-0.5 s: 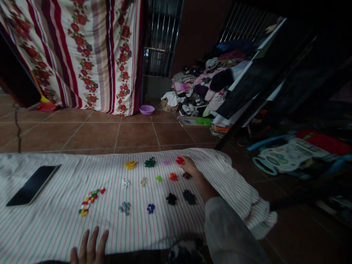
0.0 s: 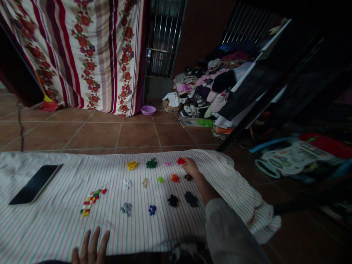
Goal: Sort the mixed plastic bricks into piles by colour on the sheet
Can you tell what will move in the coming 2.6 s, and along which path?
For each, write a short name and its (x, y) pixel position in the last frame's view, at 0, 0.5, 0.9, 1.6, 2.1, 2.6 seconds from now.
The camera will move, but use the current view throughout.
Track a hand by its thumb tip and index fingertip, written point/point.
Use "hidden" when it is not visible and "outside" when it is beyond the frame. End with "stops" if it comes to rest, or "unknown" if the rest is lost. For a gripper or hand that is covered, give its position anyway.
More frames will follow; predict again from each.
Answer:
right hand: (182, 166)/(180, 161) (185, 165)/(181, 159) (157, 180)/(153, 176) (105, 219)/(98, 217) (104, 204)/(101, 192) (109, 191)/(105, 187)

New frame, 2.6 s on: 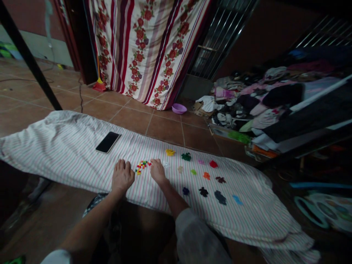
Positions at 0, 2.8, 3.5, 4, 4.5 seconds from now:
right hand: (153, 166)/(149, 162) (218, 168)/(217, 165) (206, 164)/(207, 163) (155, 171)/(152, 167) (151, 168)/(147, 165)

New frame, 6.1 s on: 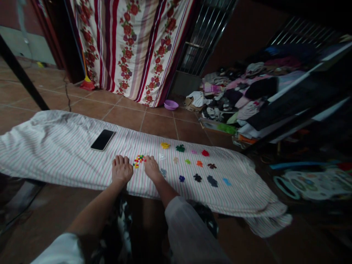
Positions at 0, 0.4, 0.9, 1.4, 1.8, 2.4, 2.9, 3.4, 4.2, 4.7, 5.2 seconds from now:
small red plastic brick: (145, 160) (145, 160) (145, 160) (145, 160) (145, 160) (146, 161) (147, 161) (149, 159) (199, 153) (212, 155) (208, 155)

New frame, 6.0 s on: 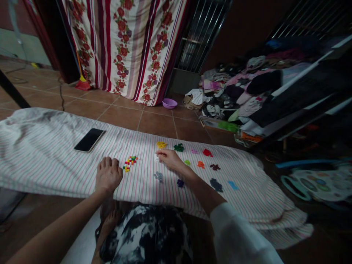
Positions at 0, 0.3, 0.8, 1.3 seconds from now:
right hand: (160, 156)/(155, 155) (141, 159)/(138, 159) (134, 162)/(134, 162) (135, 164)/(133, 163)

